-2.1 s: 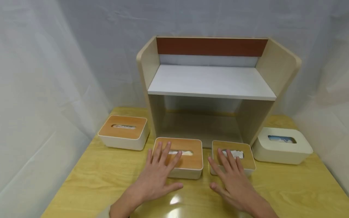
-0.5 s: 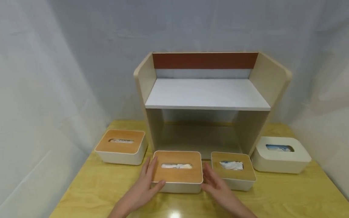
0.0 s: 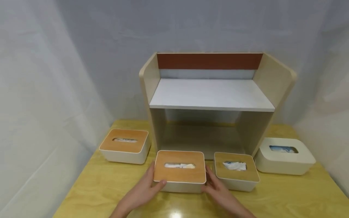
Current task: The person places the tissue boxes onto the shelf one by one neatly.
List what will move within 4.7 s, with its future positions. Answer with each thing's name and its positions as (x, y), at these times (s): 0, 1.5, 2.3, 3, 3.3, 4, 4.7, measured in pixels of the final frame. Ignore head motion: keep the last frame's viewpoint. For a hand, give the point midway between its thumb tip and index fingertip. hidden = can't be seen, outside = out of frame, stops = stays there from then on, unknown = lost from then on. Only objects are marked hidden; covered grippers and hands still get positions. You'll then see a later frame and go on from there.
tissue box with orange wooden lid: (180, 170) (183, 155) (182, 152) (182, 153) (182, 152) (182, 149) (181, 145)
left hand: (157, 166) (160, 152) (159, 150) (158, 154) stops
right hand: (197, 171) (195, 154) stops

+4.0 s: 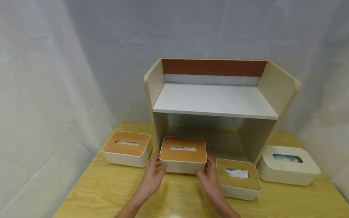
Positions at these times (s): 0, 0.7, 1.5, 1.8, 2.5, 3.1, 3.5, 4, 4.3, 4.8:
tissue box with orange wooden lid: (183, 154) (183, 150) (183, 146) stops
left hand: (158, 159) (159, 157) (161, 155) (161, 154) (162, 152) (173, 151) (186, 155) (194, 160) (198, 167) (206, 176)
right hand: (197, 160) (196, 159) (195, 156) (194, 155) (194, 154) (208, 153) (229, 154) (236, 159) (236, 164) (243, 166)

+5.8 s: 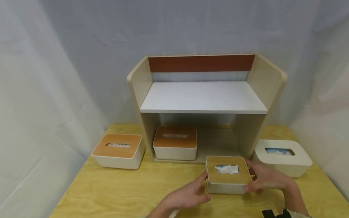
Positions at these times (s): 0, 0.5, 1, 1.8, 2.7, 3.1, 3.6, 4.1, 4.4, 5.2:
small tissue box with bamboo lid: (228, 174) (228, 175) (228, 175) (225, 175) (219, 164) (218, 164) (219, 163) (219, 162) (219, 160) (219, 157)
left hand: (205, 179) (205, 179) (204, 180) (202, 182) (198, 172) (196, 169) (197, 168) (198, 168) (197, 166) (198, 160)
right hand: (236, 168) (236, 168) (237, 167) (234, 166) (228, 158) (227, 158) (226, 161) (226, 159) (226, 157) (227, 153)

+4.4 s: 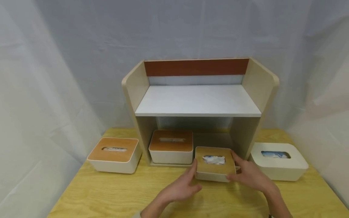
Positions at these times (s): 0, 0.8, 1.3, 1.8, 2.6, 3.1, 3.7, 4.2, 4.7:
small tissue box with bamboo lid: (215, 163) (215, 160) (215, 160) (215, 160) (215, 153) (215, 149) stops
left hand: (193, 169) (194, 164) (194, 164) (196, 169) (197, 163) (198, 158) (197, 156) (190, 167) (149, 177)
right hand: (222, 160) (223, 156) (224, 158) (225, 160) (225, 154) (225, 151) (225, 151) (227, 154) (206, 162)

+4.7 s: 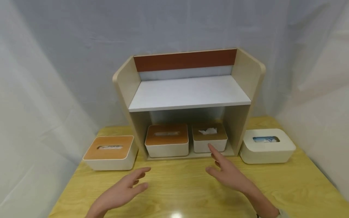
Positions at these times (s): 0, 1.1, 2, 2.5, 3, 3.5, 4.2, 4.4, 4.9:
tissue box with orange wooden lid: (111, 152) (111, 152) (111, 152) (110, 152) (110, 152) (107, 157) (107, 160) (108, 161) (115, 158)
left hand: (147, 171) (78, 156) (90, 156) (91, 156) (91, 155) (87, 160) (85, 164) (85, 164) (90, 161)
right hand: (202, 153) (130, 175) (113, 174) (120, 172) (123, 163) (124, 167) (125, 172) (126, 176) (135, 177)

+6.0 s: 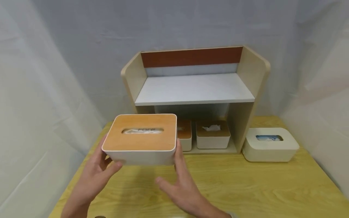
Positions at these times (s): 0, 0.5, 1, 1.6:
tissue box with orange wooden lid: (141, 139) (150, 131) (153, 121) (154, 105)
left hand: (117, 144) (127, 138) (127, 128) (126, 112)
right hand: (164, 155) (177, 140) (182, 129) (182, 112)

